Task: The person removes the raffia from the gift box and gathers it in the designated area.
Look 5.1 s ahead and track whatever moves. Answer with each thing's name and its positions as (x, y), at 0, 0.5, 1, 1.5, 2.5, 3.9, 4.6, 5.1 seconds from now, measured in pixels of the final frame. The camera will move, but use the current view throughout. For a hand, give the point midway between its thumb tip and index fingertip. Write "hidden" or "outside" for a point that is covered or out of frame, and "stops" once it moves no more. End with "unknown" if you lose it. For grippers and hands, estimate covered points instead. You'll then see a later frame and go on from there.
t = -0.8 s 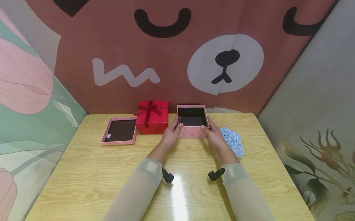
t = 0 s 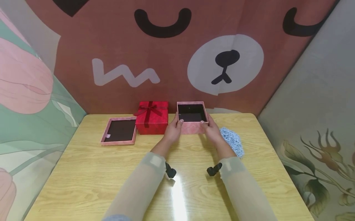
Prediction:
red gift box base: (153, 126) (153, 126) (153, 126) (153, 126) (153, 126) (153, 128) (154, 130) (155, 134)
left hand: (181, 116) (180, 116) (180, 116) (177, 116) (152, 112) (141, 119) (142, 122) (142, 126)
right hand: (206, 116) (207, 116) (203, 114) (194, 114) (171, 120) (167, 120) (169, 122) (170, 126)

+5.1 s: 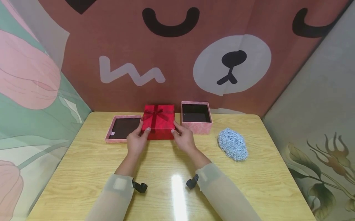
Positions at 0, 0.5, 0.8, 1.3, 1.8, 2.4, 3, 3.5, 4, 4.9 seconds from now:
red gift box base: (160, 133) (160, 138) (161, 142) (162, 148) (164, 156) (168, 160) (176, 159) (179, 157) (180, 152) (180, 152)
red box lid with ribbon bow: (159, 118) (159, 122) (160, 125) (161, 132) (162, 138) (168, 142) (176, 141) (178, 140) (179, 139) (175, 131)
left hand: (147, 125) (148, 130) (148, 135) (149, 141) (149, 148) (155, 153) (163, 152) (165, 151) (165, 149) (160, 140)
right hand: (174, 125) (175, 130) (176, 135) (178, 141) (180, 149) (186, 154) (194, 153) (196, 152) (196, 150) (195, 143)

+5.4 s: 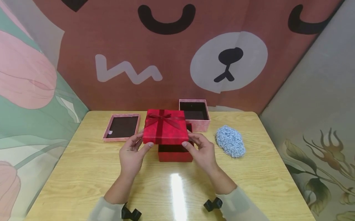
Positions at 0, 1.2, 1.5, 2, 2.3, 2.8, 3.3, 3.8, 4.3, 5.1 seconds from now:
red box lid with ribbon bow: (165, 126) (154, 127) (146, 132) (138, 140) (134, 144) (129, 147) (122, 154) (120, 159) (118, 161) (117, 160)
left hand: (149, 138) (138, 137) (129, 139) (117, 142) (112, 148) (108, 160) (105, 163) (104, 167) (102, 168) (102, 169)
right hand: (187, 140) (177, 140) (170, 143) (160, 150) (155, 154) (148, 156) (140, 160) (135, 166) stops

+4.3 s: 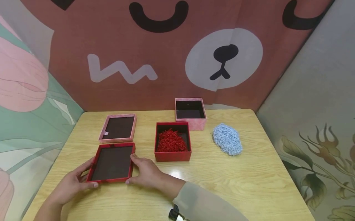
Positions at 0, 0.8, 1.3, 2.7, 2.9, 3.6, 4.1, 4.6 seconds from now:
red raffia bundle: (171, 141) (171, 141) (171, 141) (171, 141) (171, 141) (171, 141) (171, 141) (162, 138)
left hand: (98, 170) (98, 171) (96, 167) (128, 152) (135, 150) (159, 144) (162, 142) (162, 141)
right hand: (129, 168) (129, 167) (130, 165) (147, 151) (154, 147) (167, 135) (167, 135) (163, 138)

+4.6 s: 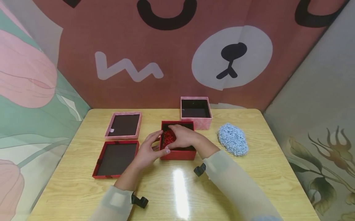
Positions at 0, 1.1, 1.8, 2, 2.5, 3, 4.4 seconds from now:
red raffia bundle: (169, 138) (168, 140) (170, 145) (170, 145) (170, 142) (173, 142) (194, 137)
right hand: (168, 136) (164, 141) (168, 149) (169, 150) (167, 147) (168, 145) (189, 132)

